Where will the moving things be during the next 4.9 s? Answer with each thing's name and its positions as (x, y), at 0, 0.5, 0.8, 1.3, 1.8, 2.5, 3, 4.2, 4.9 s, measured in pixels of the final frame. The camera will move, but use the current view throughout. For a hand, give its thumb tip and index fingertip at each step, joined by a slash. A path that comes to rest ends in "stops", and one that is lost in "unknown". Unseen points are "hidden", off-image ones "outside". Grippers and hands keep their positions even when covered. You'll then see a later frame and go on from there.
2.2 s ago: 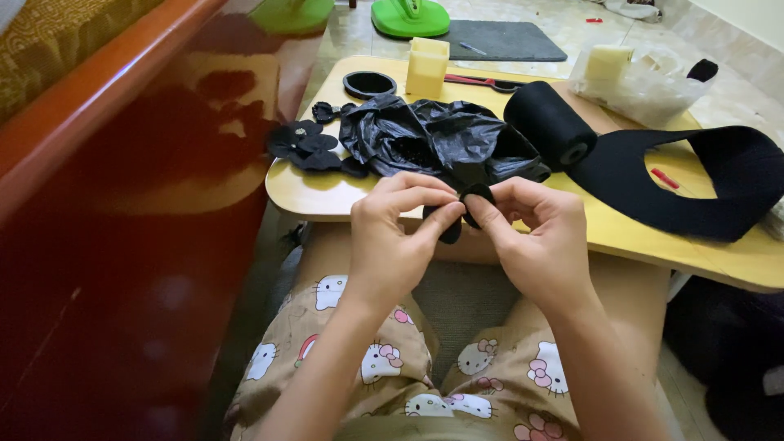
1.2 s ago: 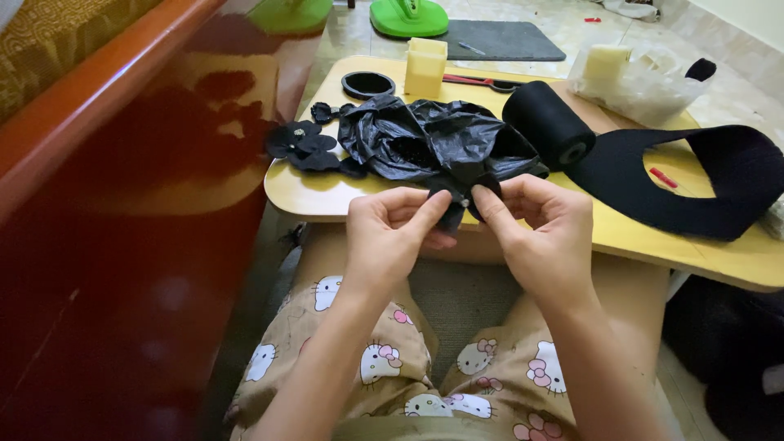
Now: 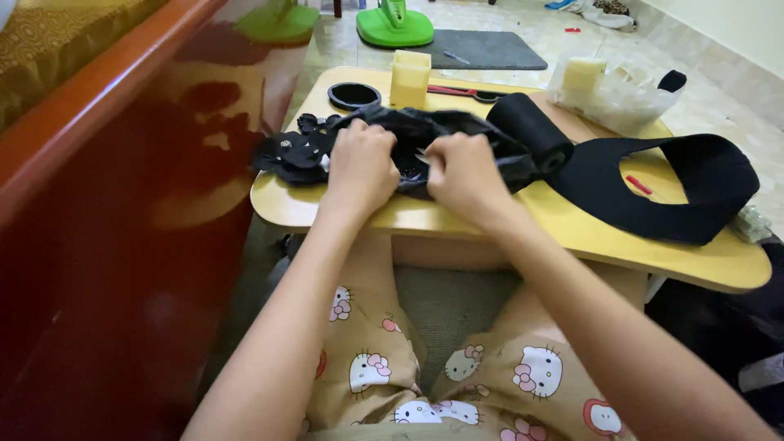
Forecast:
small metal thread snips: (424, 157) hidden hidden hidden hidden hidden hidden hidden (442, 155)
left hand: (386, 156)/(392, 152) (387, 141)/(388, 86) (388, 144)/(392, 97) (407, 135)/(403, 135) (408, 142)/(414, 147) (393, 148)/(410, 140) (391, 151)/(404, 142) (422, 145)/(429, 137) (424, 136)/(418, 127)
right hand: (433, 156)/(421, 157) (420, 143)/(416, 146) (403, 137)/(405, 129) (433, 134)/(432, 140) (436, 143)/(431, 137) (428, 148)/(431, 149) (426, 149)/(432, 154) (440, 147)/(440, 145) (446, 154)/(447, 152)

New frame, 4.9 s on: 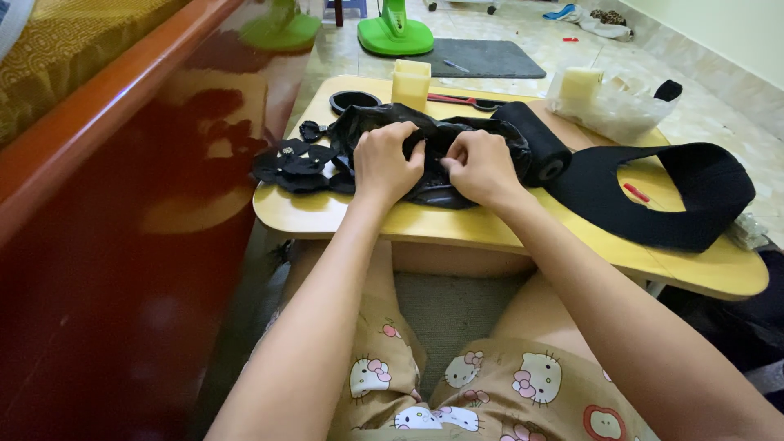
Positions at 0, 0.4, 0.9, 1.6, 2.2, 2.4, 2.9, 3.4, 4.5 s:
black fabric bow with rhinestone: hidden hidden hidden hidden hidden (417, 129) (422, 136) (428, 141) (439, 143)
small metal thread snips: (442, 162) (437, 147) (439, 145) hidden hidden hidden hidden hidden hidden
left hand: (424, 143)/(419, 135) (419, 144)/(415, 138) (417, 140)/(413, 132) (422, 148)/(420, 142) (415, 142)/(412, 132) (412, 130)/(411, 123) (417, 131)/(413, 127) (427, 125)/(418, 130) (413, 130)/(413, 130)
right hand: (446, 161)/(447, 160) (441, 145)/(437, 143) (432, 148)/(433, 149) (430, 145)/(432, 158) (435, 136)/(437, 137) (417, 124)/(416, 124) (426, 124)/(423, 123) (431, 122)/(427, 118) (466, 125)/(463, 125)

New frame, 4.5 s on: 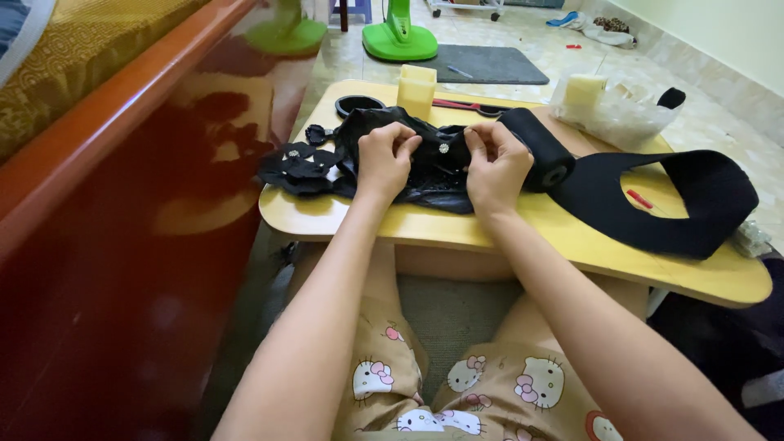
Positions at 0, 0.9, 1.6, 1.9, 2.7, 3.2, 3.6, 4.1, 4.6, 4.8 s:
black fabric bow with rhinestone: (443, 148) (403, 134) (406, 137) (407, 136) (410, 140) (406, 138) (418, 151) (427, 152) (439, 210) (412, 202)
left hand: (418, 136)/(418, 135) (395, 126)/(394, 114) (401, 146)/(391, 127) (400, 147)/(395, 129) (404, 154)/(402, 134) (396, 131)/(394, 118) (417, 123)/(418, 140) (425, 109)/(415, 148) (435, 211)/(422, 238) (407, 203)/(398, 233)
right hand: (470, 131)/(468, 131) (433, 160)/(432, 157) (424, 155)/(428, 152) (419, 156)/(427, 156) (429, 161)/(435, 161) (408, 130)/(406, 131) (435, 126)/(429, 133) (449, 135)/(447, 142) (463, 187)/(458, 196) (510, 170)/(504, 179)

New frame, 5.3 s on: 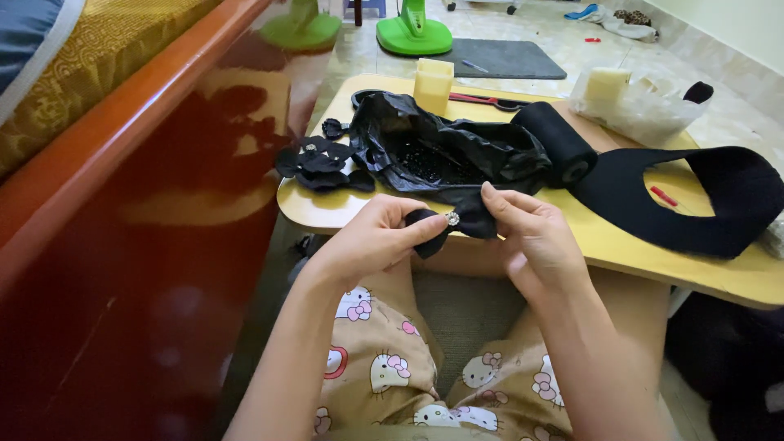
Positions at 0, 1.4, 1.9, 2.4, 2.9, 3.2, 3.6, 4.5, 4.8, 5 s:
black fabric bow with rhinestone: (453, 219) (498, 191) (489, 203) (497, 200) (529, 218) (515, 221) (506, 216) (493, 220) (518, 196) (522, 188)
left hand: (447, 218)/(433, 243) (416, 228)/(421, 203) (454, 200)/(452, 219) (450, 185)/(447, 215) (470, 198)/(475, 188) (475, 215)/(470, 201) (453, 194)/(448, 183) (459, 200)/(458, 212) (425, 176)/(426, 173) (449, 174)/(468, 185)
right hand: (487, 187)/(480, 194) (512, 176)/(506, 194) (500, 184)/(499, 199) (511, 184)/(508, 197) (544, 207)/(539, 208) (527, 203)/(526, 211) (521, 201)/(521, 213) (501, 203)/(500, 214) (531, 184)/(528, 195) (538, 175)/(530, 189)

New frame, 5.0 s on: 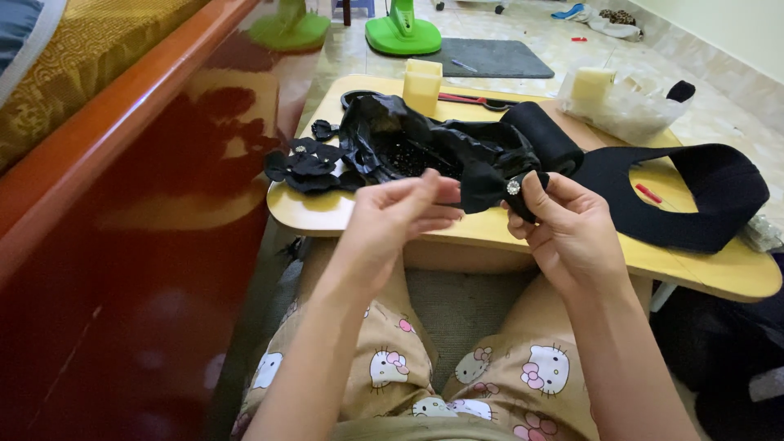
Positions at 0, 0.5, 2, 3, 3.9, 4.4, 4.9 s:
black fabric bow with rhinestone: (510, 187) (512, 189) (513, 199) (461, 213) (454, 208) (459, 209) (443, 206)
left hand: (439, 175)/(458, 185) (441, 187)/(440, 186) (415, 172)/(422, 187) (471, 208)/(465, 204) (460, 200)/(456, 203) (461, 201)/(462, 204) (443, 198)/(448, 202)
right hand: (524, 174)/(517, 188) (526, 172)/(519, 189) (527, 186)/(521, 200) (534, 174)/(528, 186) (514, 187)/(496, 210) (504, 188)/(494, 198) (521, 190)/(516, 195)

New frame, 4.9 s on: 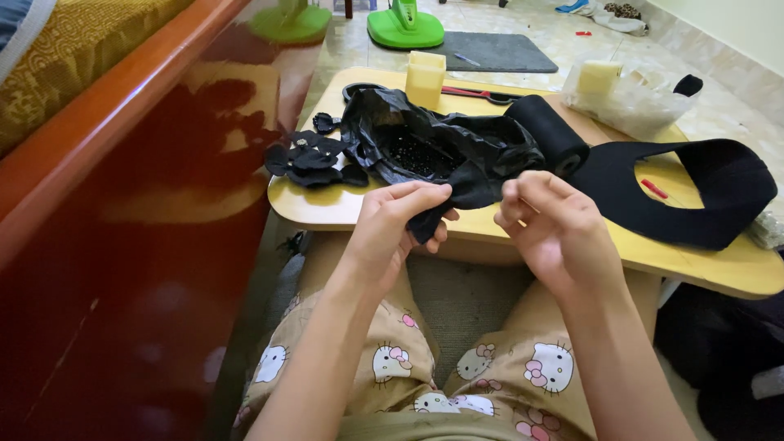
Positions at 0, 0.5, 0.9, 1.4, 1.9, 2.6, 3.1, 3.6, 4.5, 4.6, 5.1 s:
black fabric bow with rhinestone: (447, 198) (458, 204) (467, 206) (432, 196) (447, 206) (453, 208) (452, 212) (455, 212) (460, 207) stops
left hand: (448, 190)/(453, 195) (455, 197)/(461, 199) (463, 199)/(468, 201) (429, 186)/(437, 192) (445, 201)/(454, 198) (455, 203)/(454, 197) (459, 215)/(459, 208) (468, 217)/(466, 202) (468, 211)/(477, 200) (465, 205)/(476, 196) (460, 206)/(476, 197)
right hand: (528, 182)/(523, 188) (502, 190)/(494, 193) (506, 185)/(494, 193) (540, 183)/(519, 188) (493, 201)/(483, 193) (499, 208)/(488, 201) (485, 211)/(483, 205) (469, 215)/(483, 171) (510, 190)/(506, 193) (475, 225)/(489, 187) (492, 200)/(500, 198)

